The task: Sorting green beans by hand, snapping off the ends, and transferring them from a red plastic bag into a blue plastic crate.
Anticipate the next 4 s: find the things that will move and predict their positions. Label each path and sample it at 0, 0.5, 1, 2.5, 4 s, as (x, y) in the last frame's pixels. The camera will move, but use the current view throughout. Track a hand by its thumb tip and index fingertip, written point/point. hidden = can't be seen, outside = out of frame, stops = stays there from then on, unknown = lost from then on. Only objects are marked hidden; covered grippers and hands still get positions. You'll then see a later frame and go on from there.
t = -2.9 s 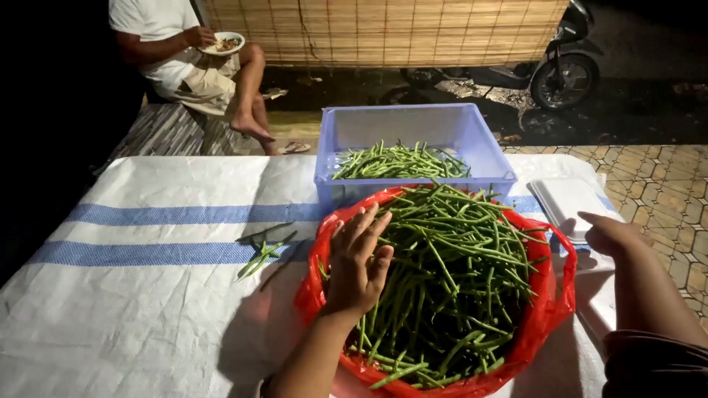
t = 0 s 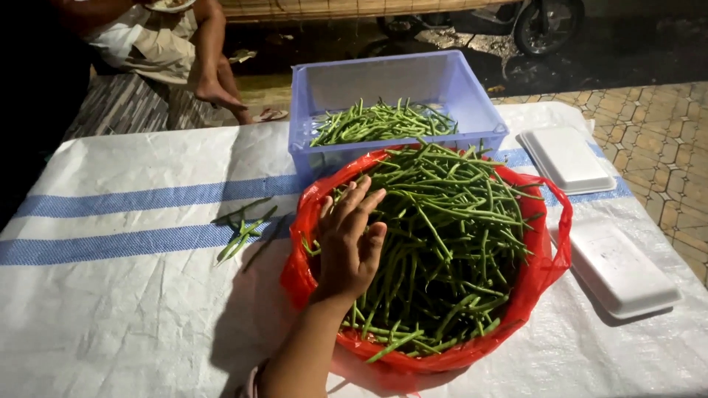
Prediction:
left hand: (384, 226)/(385, 190) (381, 230)/(383, 191) (373, 227)/(377, 193) (341, 212)/(329, 231) (315, 200)/(319, 202)

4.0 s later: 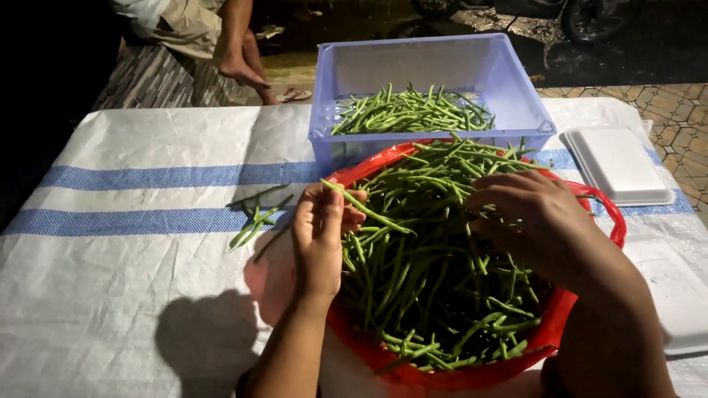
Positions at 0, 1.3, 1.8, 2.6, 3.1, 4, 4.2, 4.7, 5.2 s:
green bean: hidden hidden hidden hidden hidden (347, 208) (356, 206) (375, 218) (374, 229)
left hand: (336, 196)/(340, 198) (410, 133)/(412, 116) (362, 206)/(371, 204) (364, 208)/(368, 198) (364, 231)/(335, 238) (348, 217)/(338, 234) (353, 206)/(354, 215) (387, 226)/(390, 226) (372, 233)/(370, 235)
right hand: (471, 228)/(467, 213) (650, 212)/(653, 190) (407, 314)/(360, 274) (428, 223)/(422, 196) (416, 203)/(428, 170) (480, 224)/(477, 180) (493, 232)/(492, 192) (458, 217)/(445, 208) (470, 225)/(441, 195)

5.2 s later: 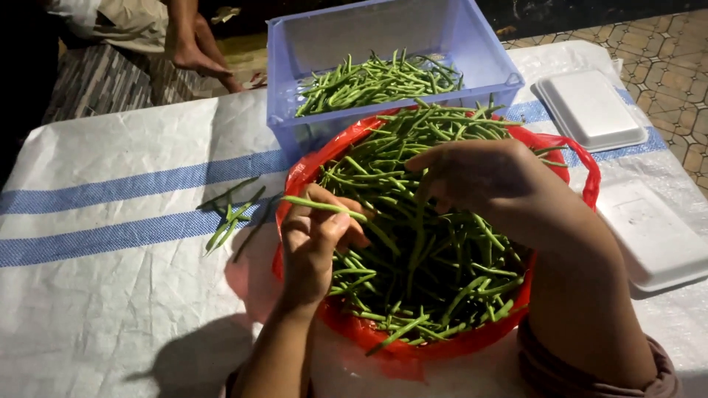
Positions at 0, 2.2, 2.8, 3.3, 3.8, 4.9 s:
green bean: hidden hidden hidden hidden (379, 130) (333, 158)
left hand: (343, 217)/(342, 219) (331, 266)/(335, 265) (335, 252)/(333, 257) (365, 176)/(365, 160) (398, 150)/(390, 146) (315, 134)/(321, 146)

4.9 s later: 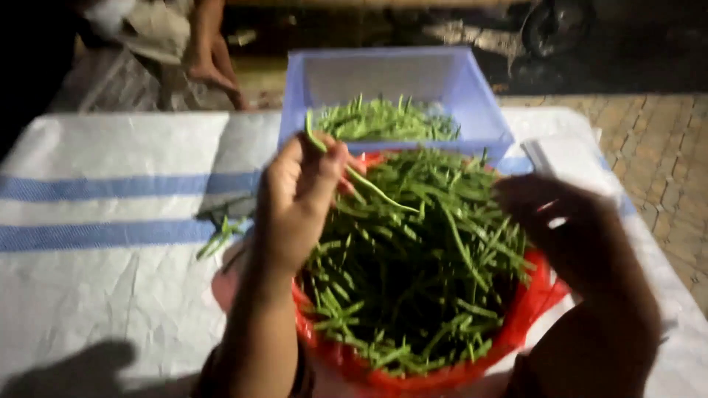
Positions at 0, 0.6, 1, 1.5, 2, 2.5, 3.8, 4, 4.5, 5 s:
green bean: hidden hidden hidden hidden hidden hidden (411, 209) (405, 203) (411, 174) (357, 143)
left hand: (345, 152)/(347, 164) (362, 213)/(350, 202) (351, 204)/(342, 190) (347, 203)/(341, 184) (347, 196)/(346, 188) (367, 206)/(363, 184) (389, 199)/(389, 190) (389, 191)/(387, 164) (397, 187)/(399, 148) (366, 160)/(374, 156)
right hand: (509, 208)/(498, 196) (372, 298)/(385, 291) (363, 305)/(371, 272) (375, 297)/(368, 275) (408, 215)/(402, 199) (442, 198)/(433, 171) (462, 226)/(458, 230) (475, 219)/(466, 207) (455, 224)/(446, 208) (484, 235)/(485, 231)

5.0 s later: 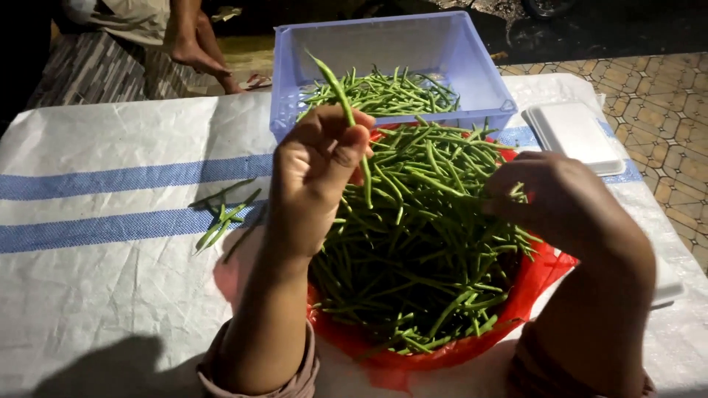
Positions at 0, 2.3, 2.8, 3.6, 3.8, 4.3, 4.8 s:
handful of green beans: hidden hidden hidden hidden (330, 214) (352, 186) (358, 184)
left hand: (360, 137)/(368, 132) (275, 186)/(284, 179) (293, 292)/(264, 255) (276, 299)/(241, 265) (278, 300)/(245, 267) (289, 286)/(274, 271) (374, 200)/(372, 198)
right hand: (484, 209)/(485, 204) (580, 262)/(571, 248) (315, 280)/(330, 248) (346, 273)/(331, 237) (351, 248)/(337, 223) (388, 220)/(368, 180) (382, 228)/(376, 192)

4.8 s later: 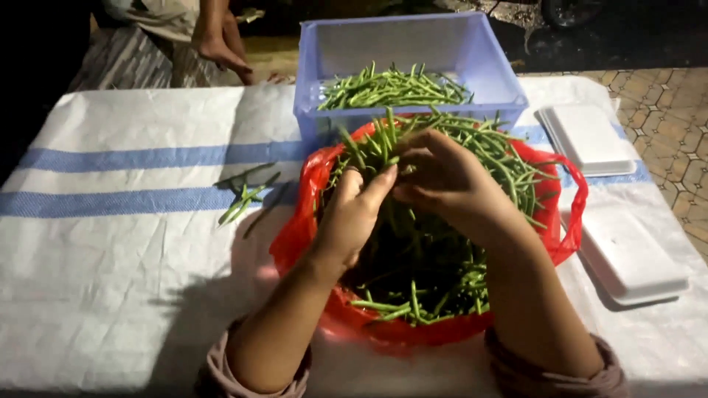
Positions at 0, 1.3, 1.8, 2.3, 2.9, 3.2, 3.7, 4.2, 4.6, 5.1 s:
green bean: hidden hidden hidden hidden (449, 155) (449, 156) (443, 159) (461, 83) hidden hidden
left hand: (392, 168)/(389, 170) (393, 138)/(408, 124) (403, 146)/(415, 119) (409, 140)/(412, 133) (416, 155)/(417, 155) (415, 155)/(410, 162) (410, 158)/(402, 157) (370, 130)/(391, 117) (393, 133)/(410, 115) (401, 136)/(417, 109)
right hand: (398, 191)/(394, 158) (431, 183)/(425, 179) (441, 165)/(433, 164) (474, 166)/(461, 161) (496, 161)/(482, 160) (502, 159)/(483, 159) (493, 167)/(480, 164) (496, 83)/(485, 80) (461, 121)/(458, 112) (429, 173)/(428, 182)

